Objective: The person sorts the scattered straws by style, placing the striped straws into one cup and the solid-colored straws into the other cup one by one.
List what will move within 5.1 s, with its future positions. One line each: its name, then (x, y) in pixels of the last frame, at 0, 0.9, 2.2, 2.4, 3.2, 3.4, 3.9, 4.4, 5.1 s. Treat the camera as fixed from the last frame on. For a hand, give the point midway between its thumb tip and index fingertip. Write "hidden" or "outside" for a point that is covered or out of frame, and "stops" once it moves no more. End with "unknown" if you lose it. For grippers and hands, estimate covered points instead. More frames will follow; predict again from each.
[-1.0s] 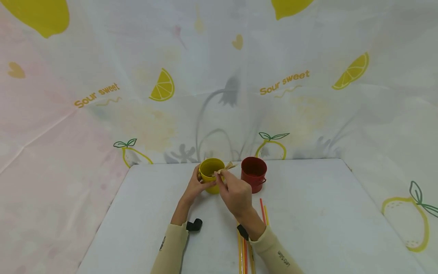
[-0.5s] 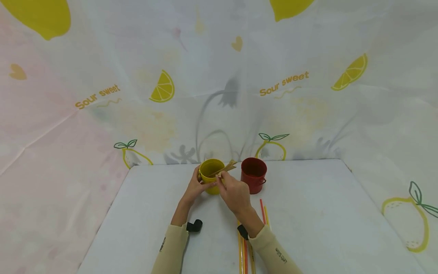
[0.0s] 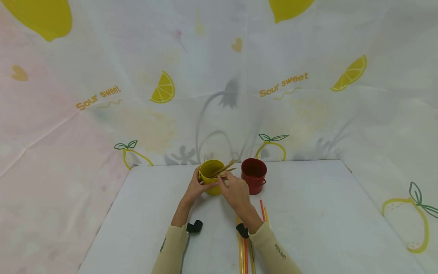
tan paper-wrapped straw: (251, 250) (251, 250) (251, 250) (251, 250) (251, 242) (252, 242) (257, 242) (260, 229) (250, 196)
right hand: (217, 179) (221, 181) (238, 208) (240, 213) (245, 225) (246, 226) (249, 227) (253, 208) (248, 183)

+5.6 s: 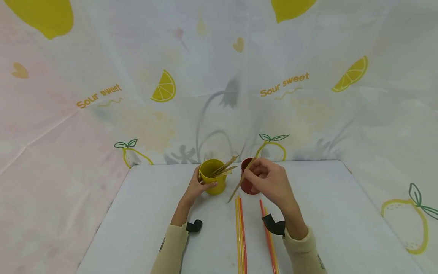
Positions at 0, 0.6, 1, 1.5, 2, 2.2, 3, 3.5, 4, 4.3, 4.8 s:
tan paper-wrapped straw: (242, 180) (234, 167) (227, 169) stops
right hand: (244, 174) (235, 168) (227, 171) (219, 176) (217, 176) (216, 177) (220, 180) (229, 187) (239, 199) (247, 207) (256, 219)

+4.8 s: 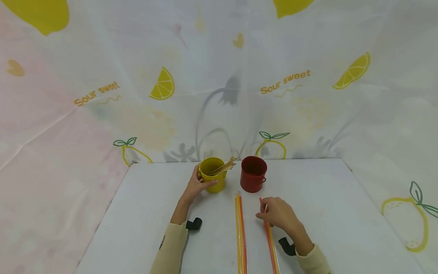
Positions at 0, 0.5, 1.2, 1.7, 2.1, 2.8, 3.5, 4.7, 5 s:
left hand: (206, 172) (206, 172) (206, 172) (195, 179) (198, 190) (231, 192) (243, 176) (247, 168) (248, 169)

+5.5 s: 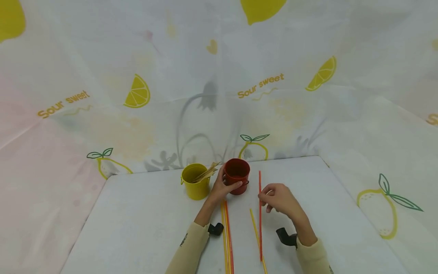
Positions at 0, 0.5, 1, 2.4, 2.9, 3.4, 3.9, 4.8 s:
red plastic straw: (261, 215) (270, 172) (268, 155) (255, 169) stops
yellow plastic straw: (258, 241) (258, 241) (258, 241) (258, 241) (258, 241) (259, 240) (260, 241) (270, 223)
right hand: (256, 198) (272, 165) (270, 151) (249, 175) (248, 208) (251, 225) (253, 227) (260, 198)

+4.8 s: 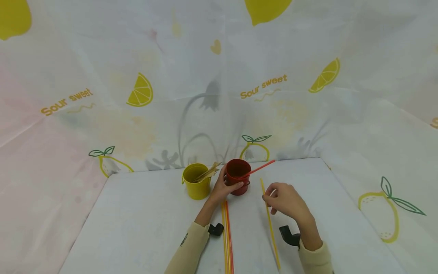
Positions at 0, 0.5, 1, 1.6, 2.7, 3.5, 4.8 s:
yellow plastic straw: (270, 225) (268, 189) (273, 164) (267, 165) (256, 169) stops
red plastic straw: (230, 236) (230, 236) (230, 236) (230, 236) (230, 236) (230, 236) (255, 229)
right hand: (261, 199) (271, 176) (280, 161) (271, 162) (241, 194) (227, 233) (250, 227)

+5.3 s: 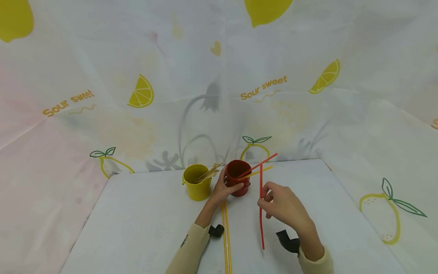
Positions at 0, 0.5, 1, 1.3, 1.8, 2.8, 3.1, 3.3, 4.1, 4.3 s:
red plastic straw: (261, 207) (265, 172) (267, 162) (262, 168) (255, 175) stops
right hand: (257, 201) (261, 172) (262, 163) (258, 168) (249, 177) (248, 183) (245, 197) (240, 209) (228, 240) (233, 239)

